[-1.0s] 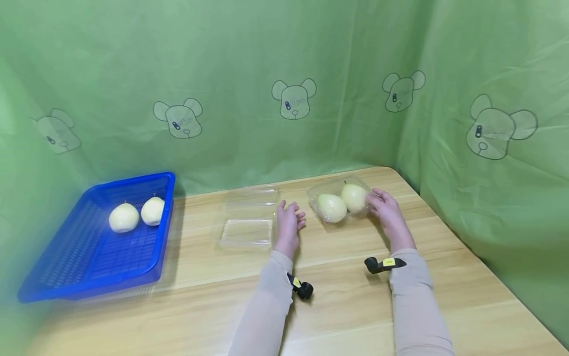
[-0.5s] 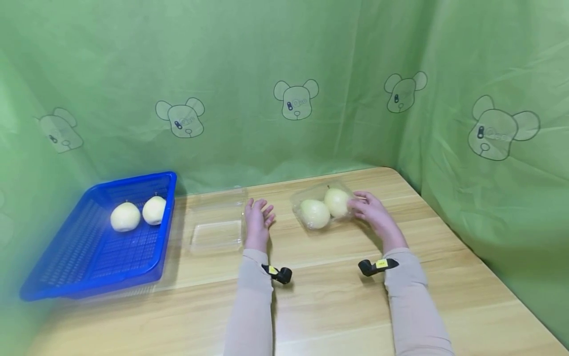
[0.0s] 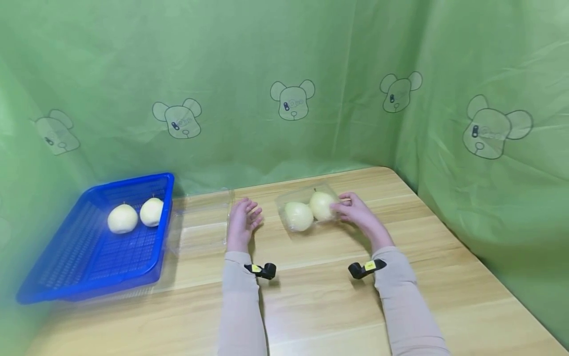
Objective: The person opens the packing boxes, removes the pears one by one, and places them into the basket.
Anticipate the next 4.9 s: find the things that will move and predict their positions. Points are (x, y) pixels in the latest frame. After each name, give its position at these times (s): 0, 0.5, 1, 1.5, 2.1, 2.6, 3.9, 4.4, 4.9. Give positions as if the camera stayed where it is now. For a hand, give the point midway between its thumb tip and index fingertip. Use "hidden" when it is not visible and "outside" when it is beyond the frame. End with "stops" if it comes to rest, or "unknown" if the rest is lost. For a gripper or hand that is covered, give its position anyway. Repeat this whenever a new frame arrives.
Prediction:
clear plastic clamshell pear box: (309, 209) (301, 211) (296, 212) (297, 211) (297, 212) (297, 212) (295, 213) stops
pale yellow pear: (298, 216) (291, 217) (284, 219) (281, 219) stops
left hand: (264, 199) (277, 200) (282, 198) (311, 211) (335, 234) (330, 227) stops
right hand: (348, 201) (341, 204) (338, 204) (340, 201) (342, 191) (344, 191) (332, 201) stops

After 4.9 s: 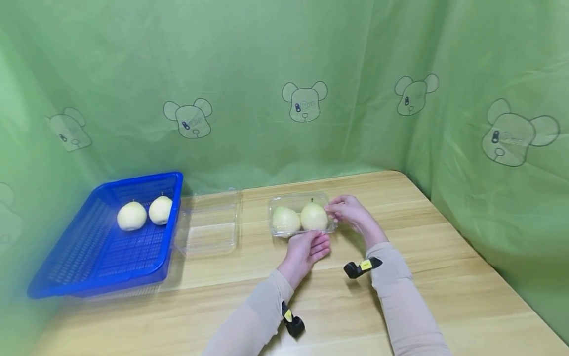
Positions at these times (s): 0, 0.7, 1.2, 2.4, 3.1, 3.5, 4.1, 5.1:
left hand: (336, 231) (336, 230) (339, 230) (347, 234) (321, 209) (294, 199) (279, 199) (279, 203)
right hand: (339, 207) (340, 206) (340, 202) (347, 203) (351, 195) (329, 197) (301, 222) (298, 242)

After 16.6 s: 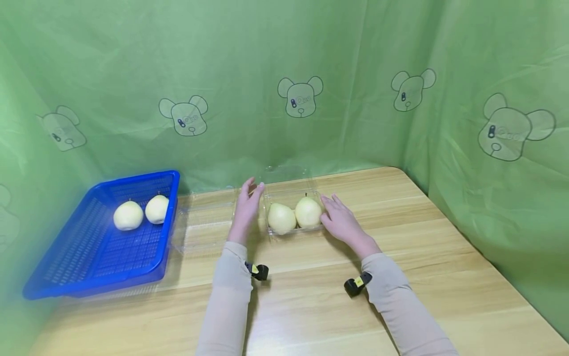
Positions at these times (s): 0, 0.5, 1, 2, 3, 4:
left hand: (272, 179) (286, 182) (300, 194) (309, 212) (310, 214) (305, 204)

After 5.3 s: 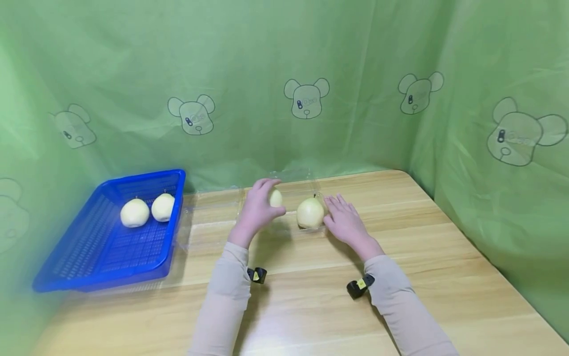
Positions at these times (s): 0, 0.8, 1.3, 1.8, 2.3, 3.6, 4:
pale yellow pear: (270, 200) (243, 197) (229, 194) (210, 190) (189, 187) (151, 181) (142, 191)
left hand: (296, 195) (269, 192) (255, 190) (237, 186) (216, 182) (176, 174) (167, 181)

